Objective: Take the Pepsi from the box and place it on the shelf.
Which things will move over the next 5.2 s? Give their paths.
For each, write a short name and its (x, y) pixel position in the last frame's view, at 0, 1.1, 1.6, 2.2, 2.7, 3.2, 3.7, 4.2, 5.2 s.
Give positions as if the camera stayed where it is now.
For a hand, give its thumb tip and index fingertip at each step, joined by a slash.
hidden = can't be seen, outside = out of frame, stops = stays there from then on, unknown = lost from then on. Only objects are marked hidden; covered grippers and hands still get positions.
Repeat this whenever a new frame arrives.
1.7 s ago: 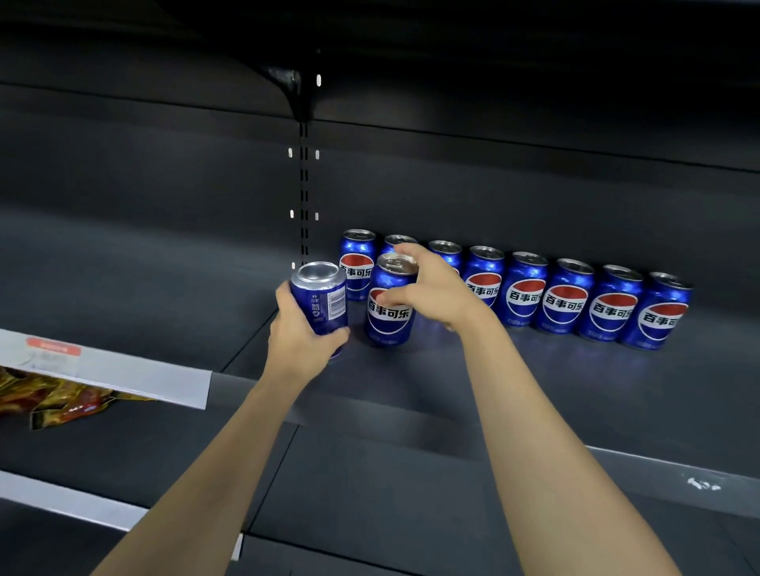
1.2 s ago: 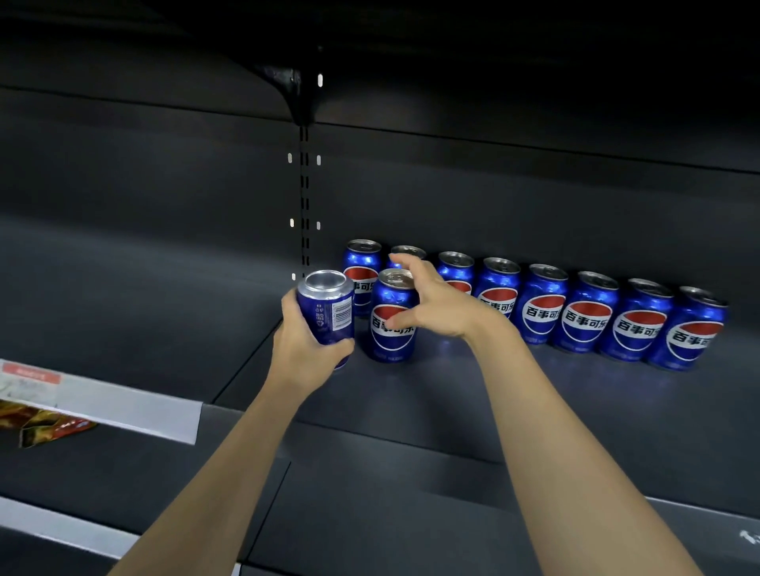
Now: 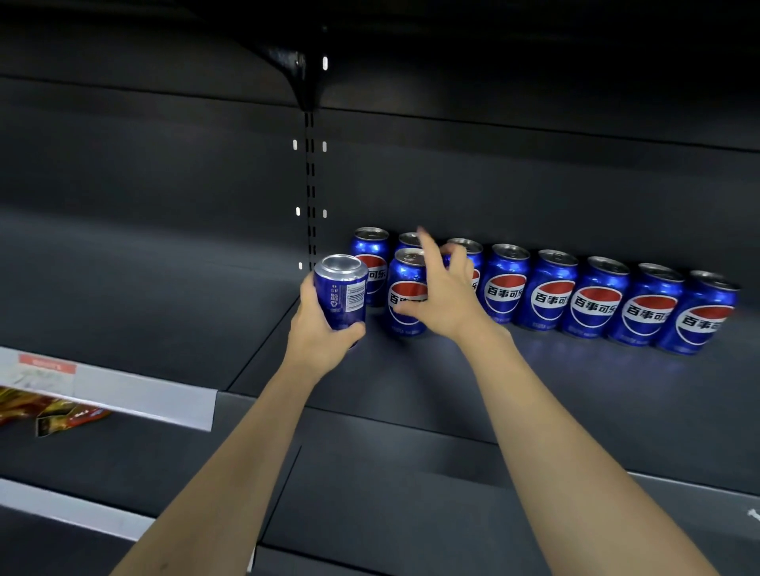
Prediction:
blue Pepsi can: (342, 293) (422, 358) (415, 358) (390, 332) (366, 319) (357, 290) (362, 286) (371, 288) (371, 288)
left hand: (364, 328)/(325, 270) (388, 356)/(420, 316) (377, 355)/(406, 309) (393, 361)/(363, 308) (386, 331)/(351, 319) (373, 306)/(347, 290) (377, 303)/(353, 285) (370, 327)/(334, 295) outside
right hand: (396, 300)/(417, 228) (425, 291)/(400, 306) (405, 300)/(396, 311) (364, 321)/(399, 282) (406, 308)/(414, 288) (410, 327)/(415, 313) (413, 332)/(420, 321) (407, 317)/(413, 301) outside

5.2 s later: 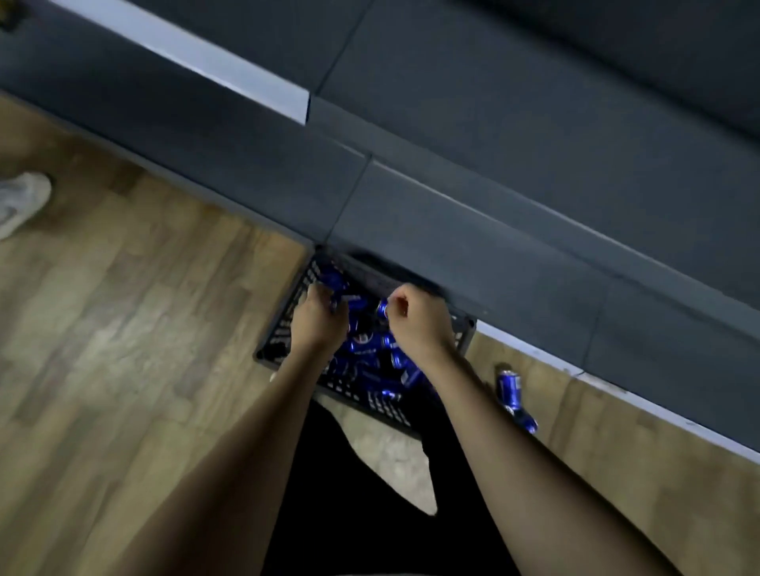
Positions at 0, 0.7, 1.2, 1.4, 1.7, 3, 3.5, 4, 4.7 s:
blue Pepsi can: hidden (368, 373) (362, 373) (371, 371) (389, 367) hidden hidden hidden hidden
left hand: (339, 299)/(331, 300) (345, 359)/(344, 346) unknown
right hand: (398, 297)/(390, 303) (379, 381)/(377, 365) (367, 384)/(361, 362) unknown

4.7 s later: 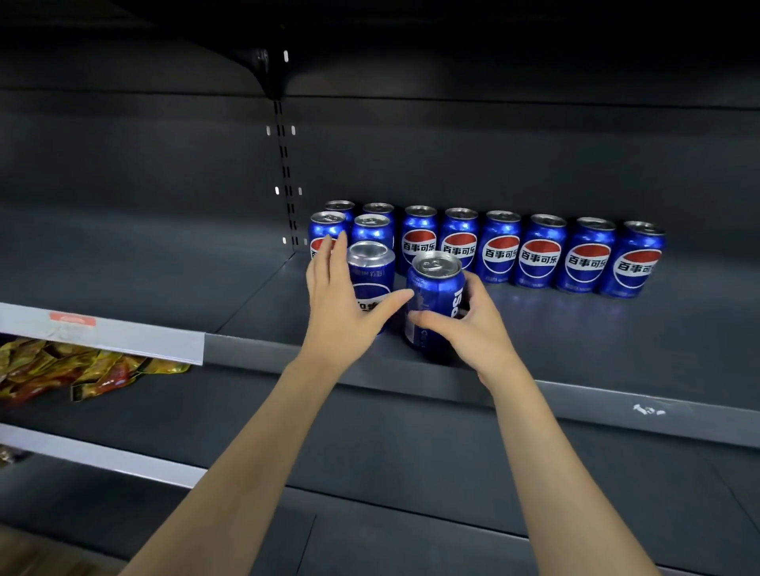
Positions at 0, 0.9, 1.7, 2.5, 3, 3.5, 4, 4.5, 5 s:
blue Pepsi can: (433, 302) (462, 305) (448, 291) (419, 259) (415, 256) (414, 255) (416, 248) stops
blue Pepsi can: (369, 285) (377, 300) (377, 300) (363, 283) (364, 281) (366, 286) (429, 293) (447, 283) (452, 286)
left hand: (405, 289)/(342, 232) (480, 280)/(465, 275) (430, 275)/(406, 223) (394, 303)/(363, 255) (396, 312)/(359, 255) (394, 309)/(363, 274) (462, 318)/(412, 284) (486, 270)/(435, 276) (493, 285)/(436, 275)
right hand: (410, 316)/(437, 273) (450, 338)/(463, 279) (424, 308)/(447, 271) (390, 272)/(430, 246) (392, 289)/(425, 255) (408, 271)/(457, 241) (462, 282)/(463, 272) (477, 283)/(472, 289) (440, 335)/(464, 287)

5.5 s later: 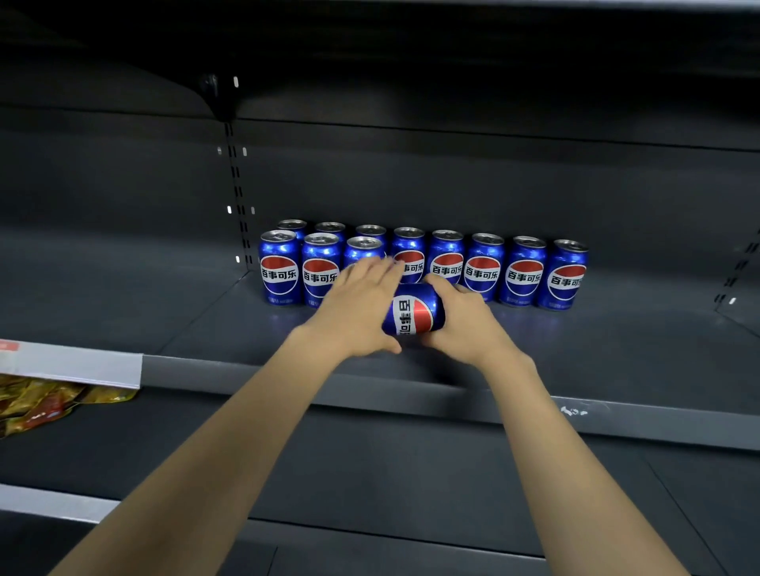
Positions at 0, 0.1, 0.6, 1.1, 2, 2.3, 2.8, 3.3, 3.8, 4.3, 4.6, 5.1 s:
blue Pepsi can: (404, 309) (408, 310) (405, 304) (408, 298) (406, 278) stops
left hand: (402, 343)/(401, 252) (406, 338)/(405, 265) (420, 322)/(404, 294) (377, 334)/(356, 298) (354, 317)/(340, 295) (362, 313)/(350, 289) (287, 447)/(281, 467) outside outside outside outside outside
right hand: (420, 338)/(420, 277) (426, 327)/(417, 267) (424, 315)/(434, 271) (397, 324)/(418, 291) (397, 302)/(418, 281) (396, 295)/(426, 272) (318, 434)/(323, 438) outside outside outside outside outside

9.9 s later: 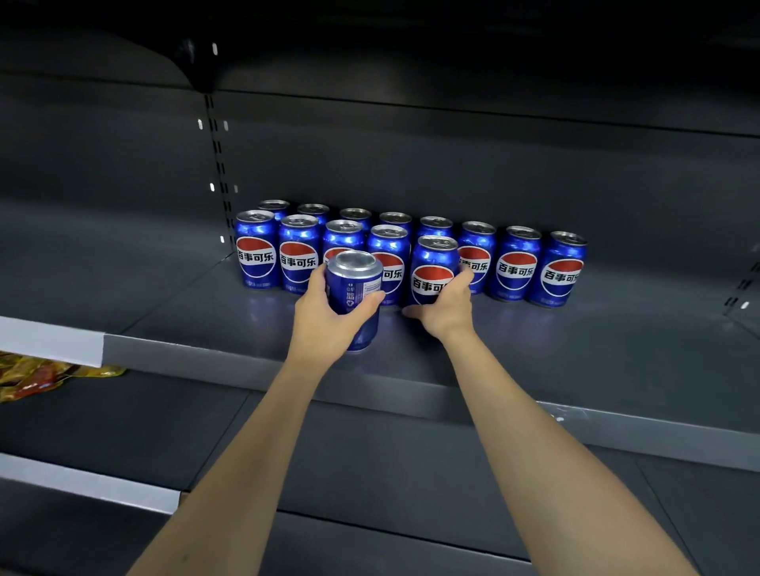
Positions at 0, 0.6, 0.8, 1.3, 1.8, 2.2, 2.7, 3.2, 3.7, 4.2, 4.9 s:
blue Pepsi can: (354, 299) (353, 299) (354, 300) (354, 301) (378, 287) (417, 319) (440, 315) (481, 295) (494, 290) (482, 282) (475, 275)
left hand: (380, 296)/(340, 259) (380, 297)/(340, 259) (379, 297)/(341, 260) (392, 278)/(326, 259) (393, 316)/(369, 266) (383, 343)/(425, 327) (422, 330)/(445, 319) (409, 346)/(454, 292) (435, 308)/(423, 275) (422, 310)/(405, 279) (415, 307)/(390, 278)
right hand: (401, 310)/(456, 266) (397, 302)/(453, 260) (406, 306)/(466, 267) (405, 333)/(425, 302) (430, 331)/(444, 315) (465, 278)/(466, 295) (450, 258)/(433, 280) (476, 253)/(503, 260) (473, 301)/(512, 250) (460, 315)/(503, 246) (453, 312)/(498, 240)

